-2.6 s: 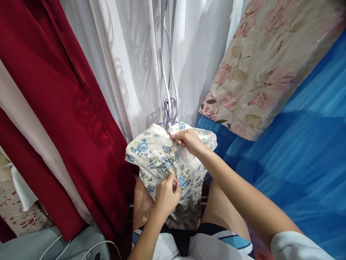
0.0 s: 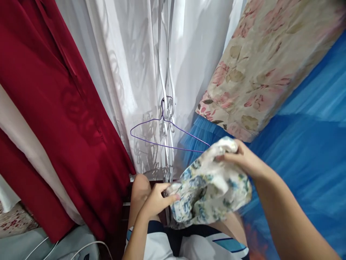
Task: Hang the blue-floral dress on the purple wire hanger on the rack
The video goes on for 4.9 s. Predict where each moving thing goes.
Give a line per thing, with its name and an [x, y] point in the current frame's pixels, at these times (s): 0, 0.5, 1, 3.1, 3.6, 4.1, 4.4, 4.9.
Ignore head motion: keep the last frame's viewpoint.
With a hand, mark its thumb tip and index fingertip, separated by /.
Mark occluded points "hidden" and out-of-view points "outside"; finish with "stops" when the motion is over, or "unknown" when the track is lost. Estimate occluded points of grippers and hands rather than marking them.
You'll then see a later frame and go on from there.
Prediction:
blue-floral dress: [208, 188] [174, 171] [166, 161] [167, 168] [172, 170] [172, 170] [182, 166] [176, 166]
purple wire hanger: [165, 132] [165, 132] [165, 132] [178, 118] [179, 129] stops
left hand: [181, 199]/[178, 198] [141, 168]/[139, 172] [131, 128]/[135, 128] [128, 164]/[140, 157] [153, 195]/[149, 185] unknown
right hand: [213, 148]/[214, 149] [181, 137]/[182, 137] [179, 137]/[183, 138] [202, 142]/[208, 118] [195, 179]/[193, 175] [180, 178]/[178, 187] [180, 188]/[180, 197] [182, 144]/[180, 151]

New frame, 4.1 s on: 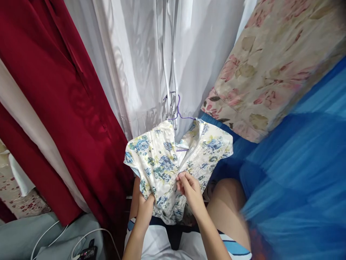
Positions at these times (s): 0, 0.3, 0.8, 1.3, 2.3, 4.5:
blue-floral dress: [173, 166] [184, 163] [177, 162] [179, 167] [184, 170] hidden
right hand: [180, 174]/[178, 183] [180, 184]/[180, 192] [183, 141]/[182, 148] [186, 140]/[185, 147] [191, 170]/[190, 174] unknown

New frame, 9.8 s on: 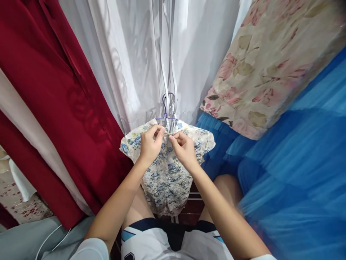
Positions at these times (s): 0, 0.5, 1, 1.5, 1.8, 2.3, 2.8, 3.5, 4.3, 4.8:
blue-floral dress: [167, 165] [171, 163] [173, 160] [181, 165] [182, 197] [206, 206] [178, 168] [172, 158] [159, 200] [142, 193]
purple wire hanger: [166, 121] [166, 121] [166, 121] [166, 121] [166, 121] [166, 121] [166, 121] [166, 121] [122, 150] [164, 158]
left hand: [166, 129]/[166, 133] [162, 127]/[162, 131] [135, 118]/[137, 121] [142, 152]/[143, 154] [184, 177]/[187, 180] [188, 202]/[188, 201] [156, 160]/[155, 165] [135, 126]/[139, 119] [128, 132]/[131, 145] [165, 144]/[168, 138]
right hand: [169, 136]/[173, 143] [166, 132]/[167, 137] [168, 150]/[169, 154] [178, 170]/[181, 177] [187, 172]/[175, 180] [210, 182]/[213, 187] [186, 130]/[185, 130] [192, 132]/[185, 128] [177, 195]/[161, 173] [190, 169]/[191, 145]

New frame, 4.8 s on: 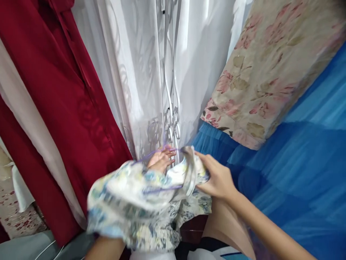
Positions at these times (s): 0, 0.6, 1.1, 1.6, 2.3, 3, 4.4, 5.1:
blue-floral dress: [146, 202] [180, 184] [174, 180] [174, 178] [190, 170] [187, 172] [187, 171] [181, 172]
purple wire hanger: [168, 166] [180, 138] stops
left hand: [169, 152]/[172, 147] [154, 196]/[154, 192] [154, 203]/[153, 198] [152, 205]/[151, 200] [178, 203]/[178, 198] [181, 202]/[183, 210] [182, 203]/[183, 212] [184, 200]/[185, 199]
right hand: [193, 178]/[193, 153] [219, 168]/[221, 151] [177, 189]/[180, 198] [185, 191]/[184, 201] [183, 200]/[180, 207] [190, 196]/[190, 203] [184, 198]/[188, 208] [182, 144]/[183, 151]

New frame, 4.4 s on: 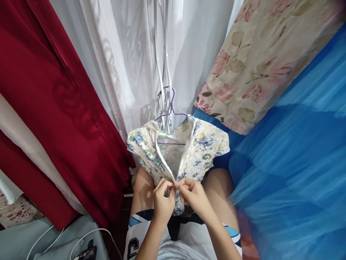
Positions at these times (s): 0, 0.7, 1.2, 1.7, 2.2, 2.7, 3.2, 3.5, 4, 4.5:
blue-floral dress: [178, 157] [172, 158] [175, 159] [177, 157] [184, 174] [183, 200] [178, 166] [161, 163] [175, 159] [181, 164]
left hand: [173, 186]/[174, 194] [175, 183]/[176, 182] [177, 131]/[178, 134] [133, 144]/[134, 149] [172, 161]/[173, 165] [179, 181]/[182, 173] [138, 162]/[142, 163] [128, 139]/[135, 135] [144, 127]/[144, 126] [141, 127]/[138, 126]
right hand: [175, 181]/[178, 190] [173, 131]/[174, 138] [178, 137]/[180, 143] [175, 160]/[178, 166] [190, 175]/[192, 179] [188, 173]/[179, 179] [192, 130]/[194, 133] [179, 138]/[180, 141] [205, 131]/[210, 117] [216, 137]/[218, 141]

